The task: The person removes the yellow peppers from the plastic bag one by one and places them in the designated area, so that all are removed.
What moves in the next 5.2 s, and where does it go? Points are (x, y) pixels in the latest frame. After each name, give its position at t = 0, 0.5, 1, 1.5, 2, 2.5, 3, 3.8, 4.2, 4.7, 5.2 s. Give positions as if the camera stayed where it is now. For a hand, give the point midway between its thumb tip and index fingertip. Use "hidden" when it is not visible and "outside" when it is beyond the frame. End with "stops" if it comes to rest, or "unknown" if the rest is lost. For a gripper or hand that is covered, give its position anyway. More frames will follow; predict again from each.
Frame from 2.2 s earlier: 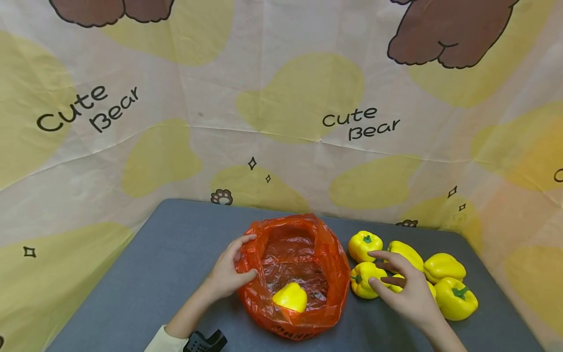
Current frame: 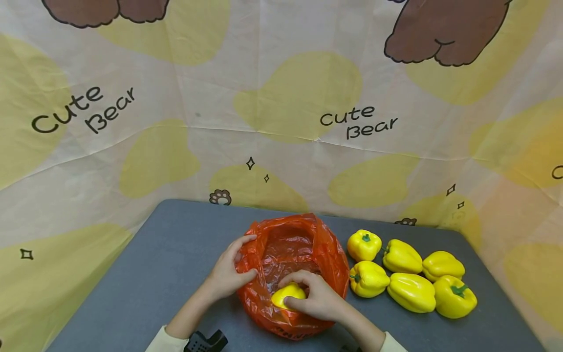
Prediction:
yellow bell pepper: (289, 298) (288, 298) (288, 298) (286, 298) (283, 295) (282, 295) (282, 295) (295, 282) (313, 281) (342, 286) (360, 296)
right hand: (278, 294) (279, 295) (279, 295) (282, 290) (278, 287) (270, 293) (270, 294) (291, 273) (310, 272) (340, 275) (357, 285)

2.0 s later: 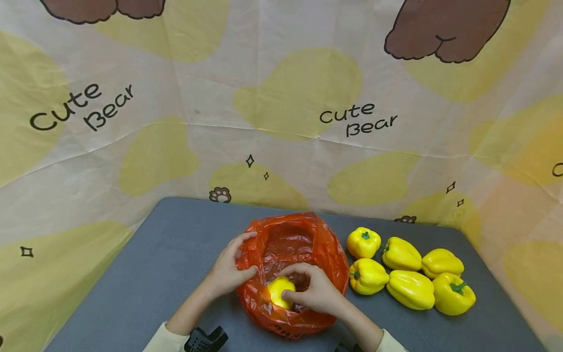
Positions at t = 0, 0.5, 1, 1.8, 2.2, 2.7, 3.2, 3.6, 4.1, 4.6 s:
yellow bell pepper: (282, 292) (281, 292) (282, 292) (295, 279) (312, 279) (342, 283) (359, 294) (365, 305) (365, 316) (362, 316)
right hand: (277, 285) (269, 290) (270, 292) (290, 271) (310, 270) (340, 273) (357, 282) (362, 292) (360, 303) (357, 305)

